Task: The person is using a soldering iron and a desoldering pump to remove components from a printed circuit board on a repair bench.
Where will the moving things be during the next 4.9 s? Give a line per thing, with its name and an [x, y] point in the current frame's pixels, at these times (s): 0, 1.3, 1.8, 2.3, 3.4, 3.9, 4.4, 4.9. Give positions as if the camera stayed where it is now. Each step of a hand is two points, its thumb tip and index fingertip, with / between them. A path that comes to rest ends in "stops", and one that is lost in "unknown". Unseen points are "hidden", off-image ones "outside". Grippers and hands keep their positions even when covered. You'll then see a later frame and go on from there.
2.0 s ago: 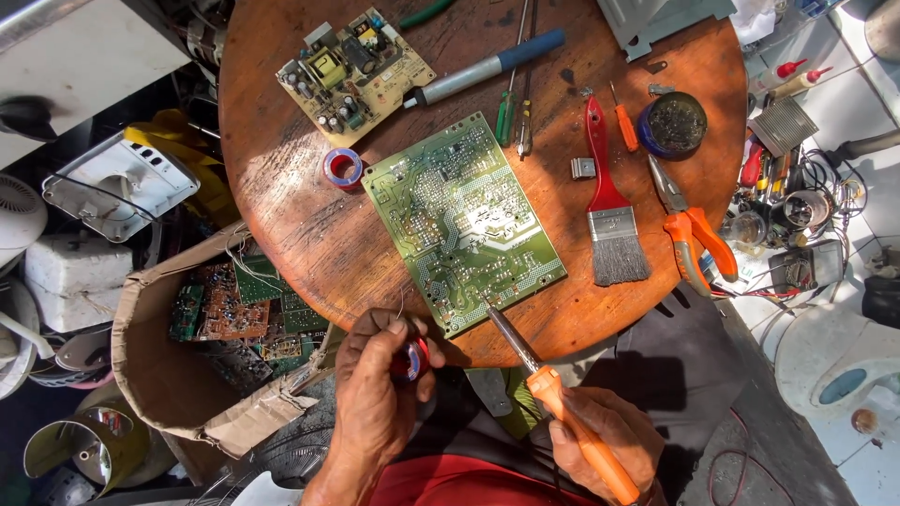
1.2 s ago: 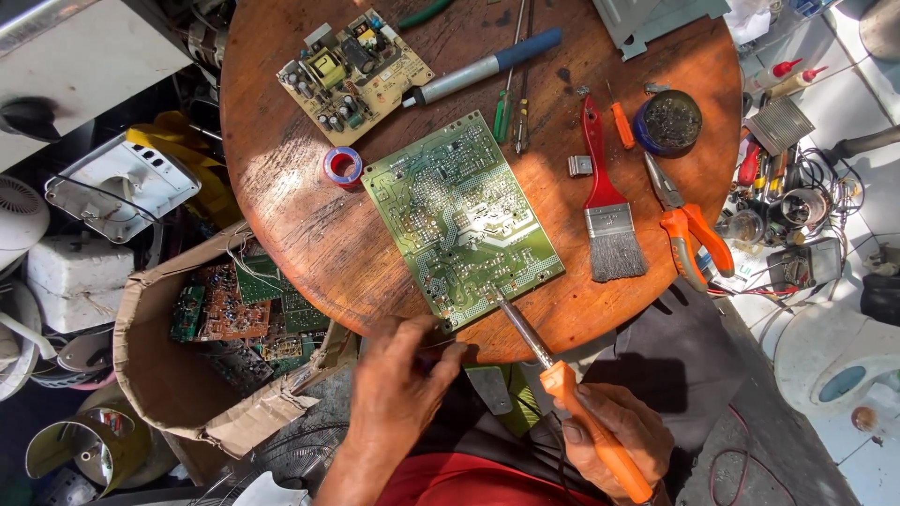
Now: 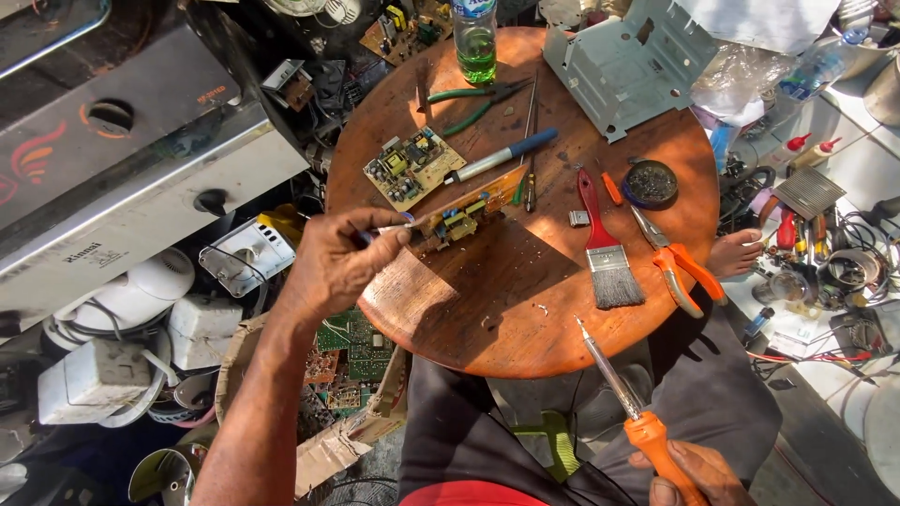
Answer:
orange-handled soldering iron: [645, 430] [613, 453] [586, 437] [588, 434] [564, 414] stops
large green circuit board: [465, 211] [493, 288] stops
small red solder wire spool: [380, 233] hidden hidden [423, 388] hidden hidden hidden hidden
left hand: [401, 234]/[407, 239] [457, 367]/[455, 344] [472, 380]/[472, 358] [454, 375]/[445, 379] [471, 351]/[467, 348] stops
right hand: [664, 479]/[645, 451] [617, 492]/[635, 461] [581, 453]/[597, 430] [585, 438]/[585, 453] [569, 426]/[573, 410] stops

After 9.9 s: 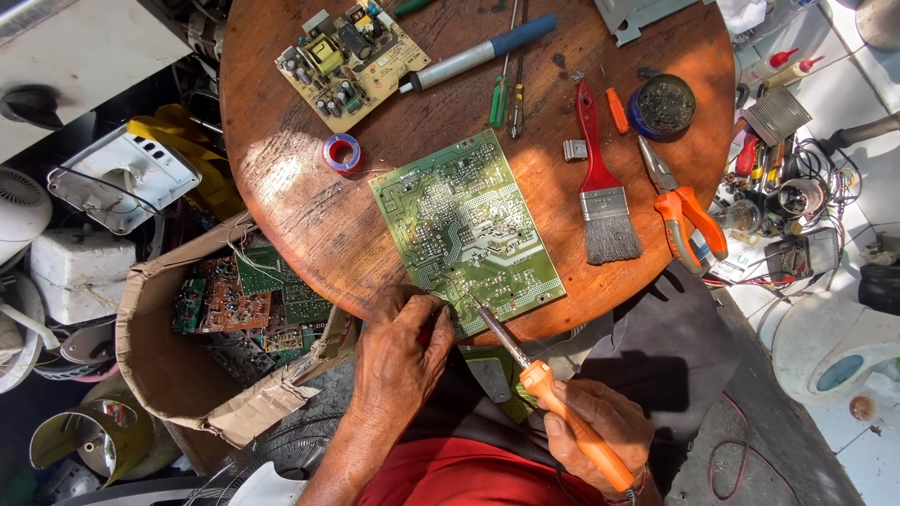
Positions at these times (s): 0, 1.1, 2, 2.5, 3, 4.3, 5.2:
left hand: [447, 315]/[441, 308] [470, 312]/[458, 308] stops

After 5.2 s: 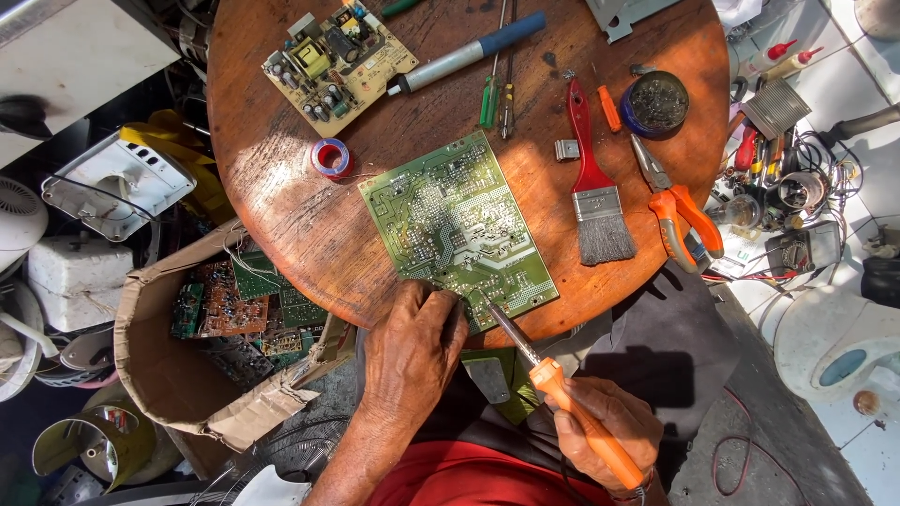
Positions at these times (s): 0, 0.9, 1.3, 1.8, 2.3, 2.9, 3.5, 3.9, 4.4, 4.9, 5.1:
blue and silver desoldering pump: [468, 53] [468, 53] [468, 53] [468, 53] [468, 53] [468, 53] [468, 53] [482, 30] [296, 88] [262, 222] [273, 222]
left hand: [466, 313]/[452, 312] [465, 313]/[451, 312] [465, 313]/[453, 308] [469, 309]/[456, 309] [466, 308]/[451, 303] [469, 110]/[479, 150] [463, 46]/[466, 33] [478, 37]/[464, 64] [213, 29]/[329, 106] [153, 188]/[294, 249] [198, 188]/[313, 243]
right hand: [560, 409]/[568, 387] [562, 405]/[571, 384] [564, 406]/[577, 381] [566, 405]/[576, 380] [561, 403]/[573, 380] [563, 408]/[568, 382] [565, 403]/[573, 372] [565, 400]/[568, 379] [567, 394]/[562, 367] [565, 410]/[572, 386] [563, 406]/[573, 382]

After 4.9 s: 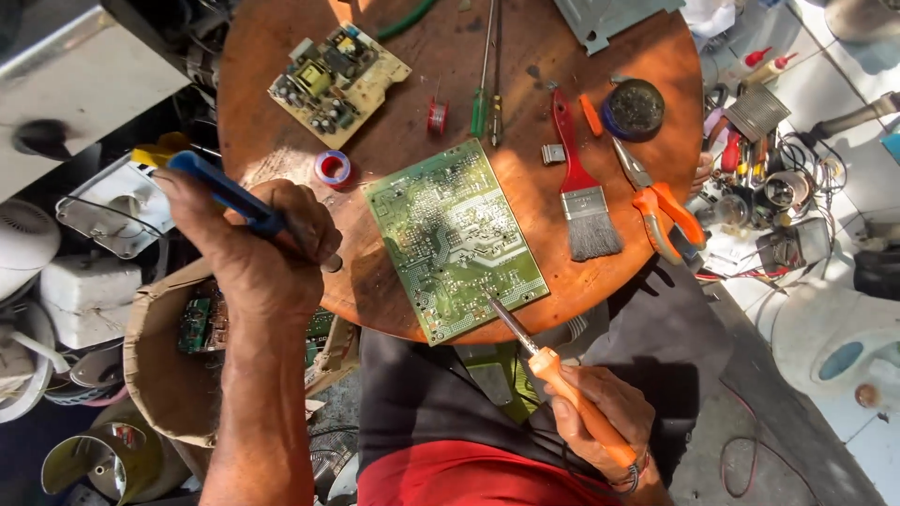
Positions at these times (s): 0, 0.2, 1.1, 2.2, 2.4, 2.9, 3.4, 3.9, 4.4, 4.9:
blue and silver desoldering pump: [267, 221] [277, 221] [281, 247] [317, 261] [323, 265] [327, 266] [325, 266] [334, 262] [361, 257] [386, 258]
left hand: [172, 190]/[296, 246] [210, 190]/[314, 240] [266, 246]/[297, 242] [327, 262]/[321, 227] [343, 257]/[329, 233] [346, 258]/[329, 231] [343, 259]/[325, 235] [349, 259]/[338, 234] [376, 255]/[361, 221] [405, 261]/[387, 223]

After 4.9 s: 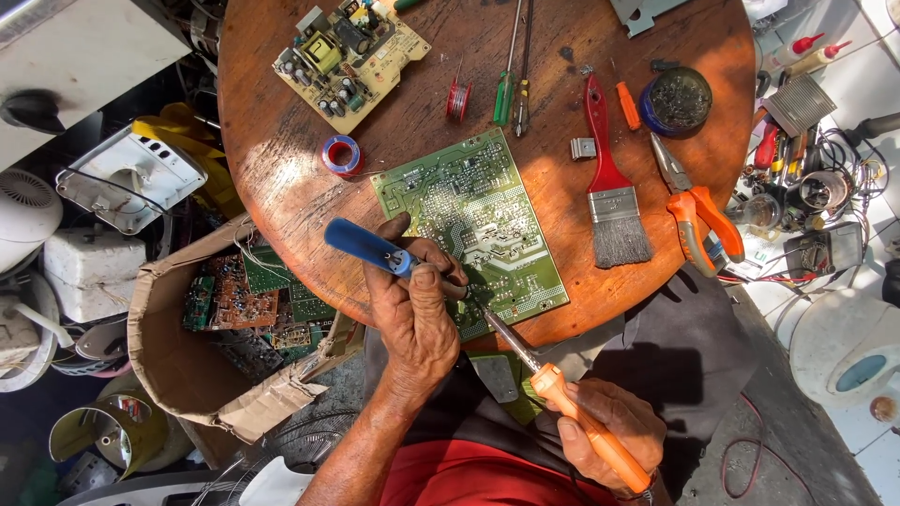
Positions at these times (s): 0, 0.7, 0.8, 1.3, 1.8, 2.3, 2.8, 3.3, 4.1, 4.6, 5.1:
orange-handled soldering iron: [560, 394] [573, 402] [572, 404] [570, 395] [562, 399] [558, 394] [571, 380] [577, 378] [577, 373] [575, 376] [572, 380]
blue and silver desoldering pump: [402, 263] [298, 290] [293, 304] [293, 284] [289, 283] [313, 278] [342, 276] [351, 276] [349, 275] [393, 264] [383, 264]
left hand: [423, 268]/[404, 224] [223, 332]/[341, 272] [175, 351]/[339, 293] [193, 284]/[340, 299] [220, 272]/[324, 294] [290, 269]/[313, 257] [334, 274]/[348, 263] [348, 278]/[364, 262] [337, 279]/[361, 255] [411, 266]/[404, 239] [400, 270]/[395, 238]
right hand: [566, 415]/[576, 393] [575, 427]/[585, 395] [573, 427]/[582, 399] [574, 415]/[583, 391] [565, 420]/[571, 390] [567, 419]/[576, 391] [584, 402]/[584, 372] [587, 393]/[585, 368] [590, 392]/[592, 364] [586, 396]/[583, 365] [583, 402]/[578, 373]

